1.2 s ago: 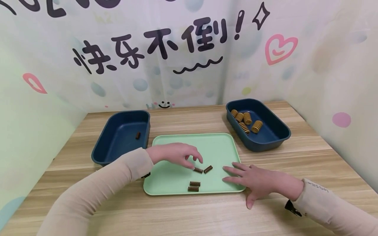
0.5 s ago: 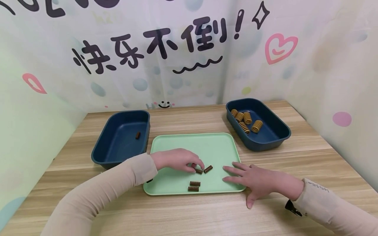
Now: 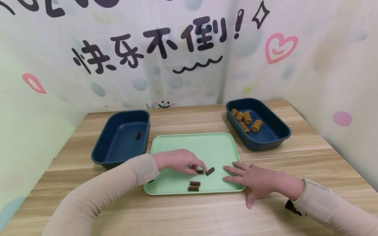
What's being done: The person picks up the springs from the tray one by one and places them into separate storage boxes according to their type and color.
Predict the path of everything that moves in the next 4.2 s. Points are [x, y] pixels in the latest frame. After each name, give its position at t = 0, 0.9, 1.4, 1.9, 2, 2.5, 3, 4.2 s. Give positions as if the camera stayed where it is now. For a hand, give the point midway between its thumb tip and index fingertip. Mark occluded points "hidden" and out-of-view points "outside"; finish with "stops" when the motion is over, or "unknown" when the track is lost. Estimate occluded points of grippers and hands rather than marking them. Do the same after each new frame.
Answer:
small brown spring: [200, 172] [197, 171] [195, 168] [189, 156] [187, 153] [172, 138] [156, 124] [136, 123]
left hand: [200, 173] [197, 174] [195, 171] [189, 159] [186, 155] [173, 140] [157, 126] [137, 124]

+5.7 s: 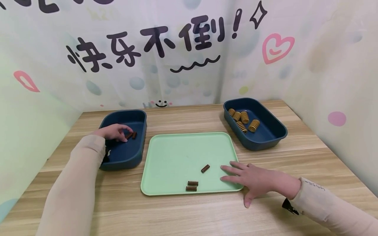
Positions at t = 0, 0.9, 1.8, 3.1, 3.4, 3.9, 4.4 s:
left hand: [129, 136] [136, 115] [181, 127] [206, 168] [206, 170] [206, 171] [205, 172]

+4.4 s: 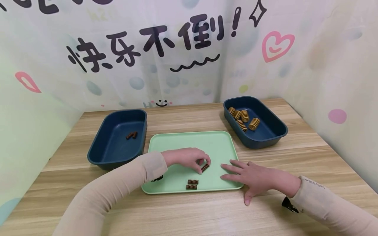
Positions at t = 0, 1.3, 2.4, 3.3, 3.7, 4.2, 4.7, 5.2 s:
small brown spring: [205, 167] [200, 161] [180, 139] [160, 122] [150, 117] [142, 119] [134, 127] [133, 134]
left hand: [205, 171] [200, 164] [181, 141] [161, 125] [151, 118] [142, 121] [135, 127] [132, 134]

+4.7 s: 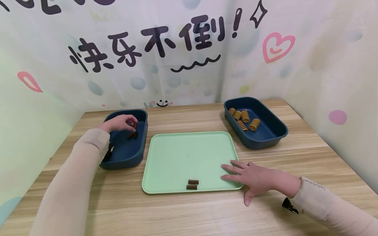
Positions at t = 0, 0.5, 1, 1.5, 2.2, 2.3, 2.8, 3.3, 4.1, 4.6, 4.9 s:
small brown spring: [135, 127] [134, 134] stops
left hand: [136, 127] [133, 134] [134, 135] [134, 133] [145, 121] [152, 122] [171, 134] [188, 158] [195, 180] [194, 183] [193, 184]

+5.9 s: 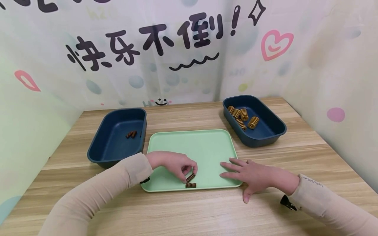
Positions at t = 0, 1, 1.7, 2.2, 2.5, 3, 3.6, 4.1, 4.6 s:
small brown spring: [191, 178] [185, 164] [174, 150] [164, 137] [156, 132] [142, 126] [135, 130] [129, 135] [128, 138]
left hand: [189, 179] [184, 166] [175, 151] [164, 139] [157, 133] [143, 127] [136, 130] [130, 135] [128, 139]

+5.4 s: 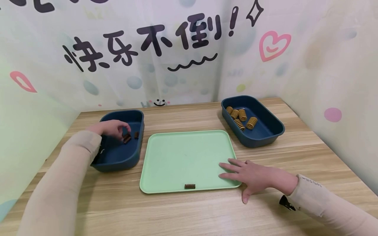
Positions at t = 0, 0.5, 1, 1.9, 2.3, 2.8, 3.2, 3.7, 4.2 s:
small brown spring: [190, 186] [190, 186] [190, 186] [190, 186] [190, 186] [190, 186] [190, 186] [189, 181] [185, 169]
left hand: [127, 136] [144, 127] [173, 148] [189, 179] [191, 185] [190, 187] [189, 187] [188, 183] [185, 171]

